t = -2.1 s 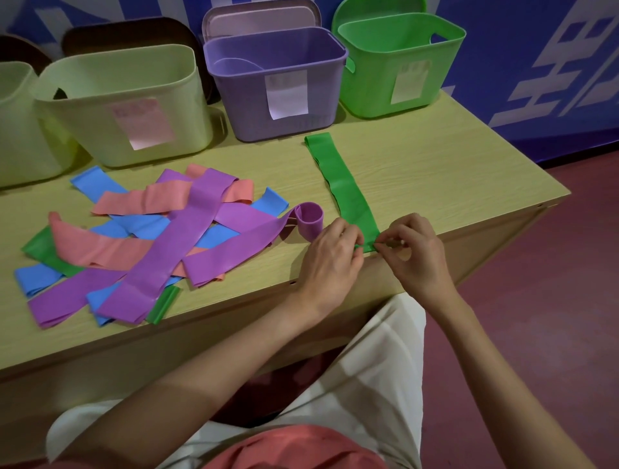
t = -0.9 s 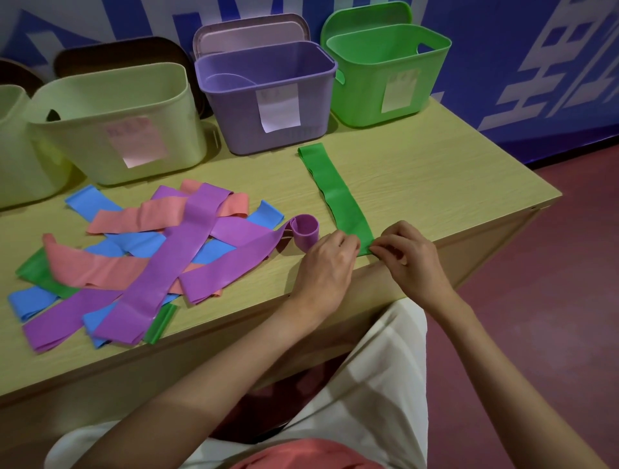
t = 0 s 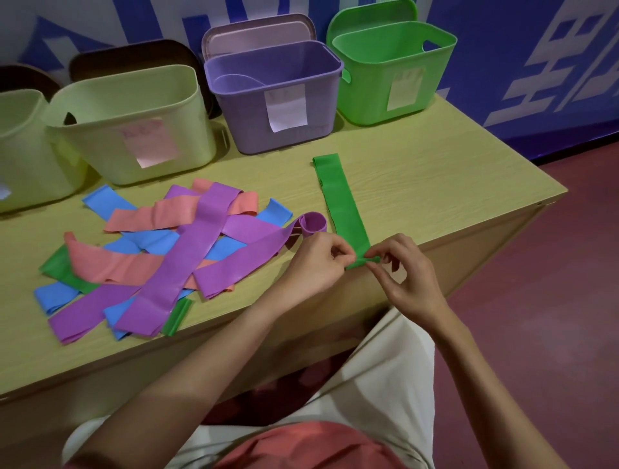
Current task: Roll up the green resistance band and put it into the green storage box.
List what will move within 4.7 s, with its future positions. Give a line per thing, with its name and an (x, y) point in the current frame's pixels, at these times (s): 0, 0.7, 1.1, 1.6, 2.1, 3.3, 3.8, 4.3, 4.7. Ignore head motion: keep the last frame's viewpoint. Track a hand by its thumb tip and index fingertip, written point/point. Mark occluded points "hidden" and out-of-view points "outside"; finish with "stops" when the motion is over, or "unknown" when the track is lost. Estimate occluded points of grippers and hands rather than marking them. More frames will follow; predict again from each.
green resistance band: (343, 211) (332, 212) (323, 208) (319, 203) (318, 202) (326, 204) stops
left hand: (350, 253)/(355, 254) (329, 226)/(327, 225) (316, 220)/(314, 213) (308, 214)/(308, 205) (305, 207)/(306, 203) (318, 205)/(322, 195) (316, 203)/(320, 197) (314, 204)/(322, 198) (311, 201)/(317, 197)
right hand: (367, 262)/(368, 257) (348, 227)/(344, 220) (334, 218)/(332, 205) (323, 216)/(326, 199) (321, 212)/(323, 201) (336, 213)/(340, 204) (339, 212)/(337, 195) (338, 207)/(339, 205) (335, 209)/(340, 203)

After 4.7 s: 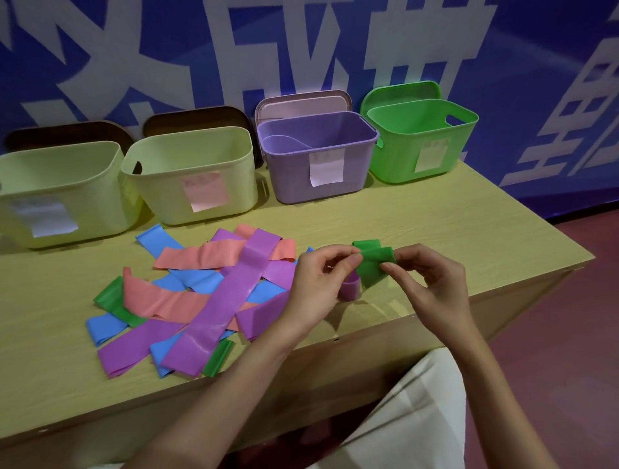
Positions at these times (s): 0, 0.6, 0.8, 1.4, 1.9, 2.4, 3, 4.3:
green resistance band: (372, 259) (373, 275) (373, 281) (296, 330) (271, 344) (265, 336) (262, 329) (271, 332)
left hand: (357, 255)/(363, 252) (353, 251)/(365, 247) (349, 254)/(359, 244) (262, 279)/(259, 319) (248, 309)/(247, 307) (241, 297)/(237, 337) (235, 299)/(248, 320) (250, 309)/(255, 303)
right hand: (380, 265)/(385, 260) (383, 263)/(389, 258) (373, 262)/(383, 259) (291, 299)/(298, 295) (266, 314)/(272, 311) (269, 314)/(269, 313) (268, 310)/(266, 291) (267, 308)/(264, 302)

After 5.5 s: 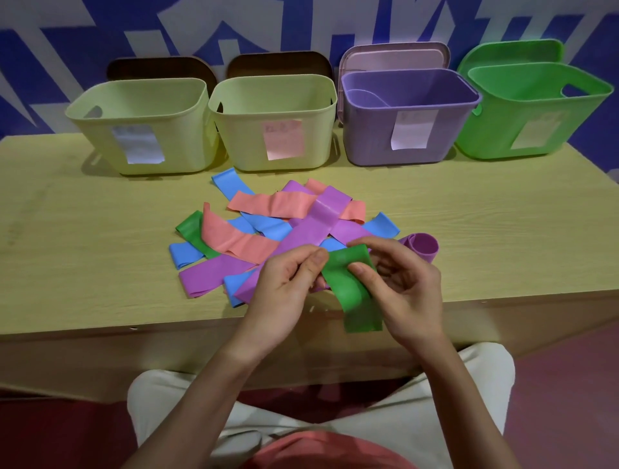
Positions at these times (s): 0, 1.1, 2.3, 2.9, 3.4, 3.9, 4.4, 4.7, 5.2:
green resistance band: (350, 282) (357, 279) (349, 279) (357, 284) (352, 281) (354, 281) (351, 271) (357, 266) (347, 258)
left hand: (324, 247)/(328, 276) (338, 257)/(344, 256) (325, 254)/(332, 271) (337, 270)/(343, 261) (322, 252)/(327, 284) (330, 266)/(339, 261) (323, 248)/(341, 266) (325, 252)/(337, 275) (320, 254)/(331, 254)
right hand: (349, 264)/(352, 241) (352, 255)/(354, 250) (347, 268)/(348, 238) (356, 263)/(352, 259) (347, 267)/(351, 250) (349, 263)/(356, 252) (348, 265)/(347, 237) (355, 260)/(350, 259) (339, 270)/(359, 247)

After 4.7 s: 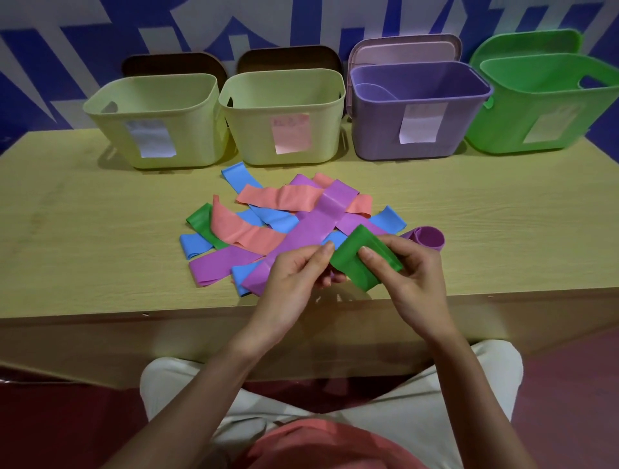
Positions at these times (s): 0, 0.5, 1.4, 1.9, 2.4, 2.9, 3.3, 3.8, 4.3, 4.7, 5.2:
green resistance band: (361, 256) (351, 247) (354, 252) (356, 252) (358, 253) (375, 227) (415, 197) (459, 186) (483, 127) (541, 49) (535, 104)
left hand: (329, 242)/(341, 266) (324, 245)/(335, 244) (326, 239)/(346, 261) (350, 261)/(344, 255) (345, 251)/(358, 262) (362, 204)/(353, 238) (396, 198)/(411, 168) (449, 192)/(450, 172) (478, 134)/(478, 119) (540, 57)/(530, 52) (527, 99)/(530, 97)
right hand: (359, 251)/(353, 248) (342, 259)/(363, 237) (361, 251)/(357, 221) (355, 251)/(355, 241) (361, 257)/(375, 231) (384, 234)/(376, 222) (428, 200)/(420, 206) (475, 170)/(483, 187) (532, 117)/(503, 128) (558, 100)/(563, 89) (597, 80)/(600, 75)

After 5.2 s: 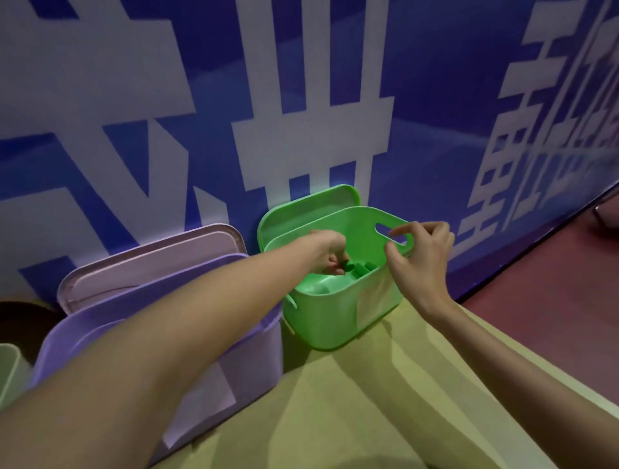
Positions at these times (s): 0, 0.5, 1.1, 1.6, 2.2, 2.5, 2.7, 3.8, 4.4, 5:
left hand: (338, 261)/(340, 262) (343, 271)/(347, 277) (349, 266)/(339, 277) (300, 231)/(295, 236) outside unknown
right hand: (390, 241)/(390, 234) (380, 241)/(373, 231) (380, 241)/(375, 230) (346, 247)/(354, 227) outside unknown

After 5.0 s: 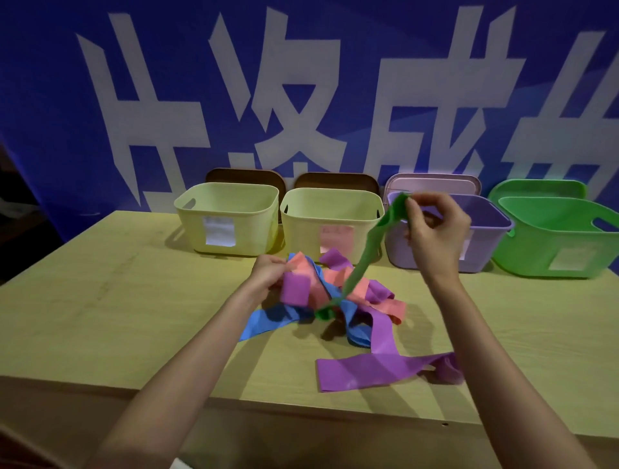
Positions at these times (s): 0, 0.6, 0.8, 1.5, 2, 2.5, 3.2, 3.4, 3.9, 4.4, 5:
green resistance band: (368, 255) (366, 255) (396, 261) (510, 336) (465, 279) (500, 307) (473, 339) (468, 337) (455, 336) (460, 337) (461, 339)
bunch of purple, pink and blue bands: (319, 292) (308, 307) stops
purple resistance band with curled end: (389, 368) (389, 368) (389, 368) (463, 365) (390, 346) (451, 343) stops
left hand: (296, 268)/(293, 267) (378, 322)/(373, 280) (362, 315)/(368, 299) (459, 387)/(448, 386) (405, 304)/(403, 309) (471, 361)/(473, 350) (467, 389)/(467, 380) (467, 395)/(465, 386) (460, 399)/(467, 385) (455, 396)/(465, 383) (454, 402)/(460, 392)
right hand: (410, 199)/(409, 195) (407, 194)/(407, 191) (455, 201)/(453, 199) (572, 294)/(565, 291) (542, 268)/(537, 264) (567, 244)/(567, 240) (497, 277)/(495, 276) (484, 273)/(480, 272) (457, 274)/(459, 272) (503, 378)/(497, 372) (475, 410)/(474, 404)

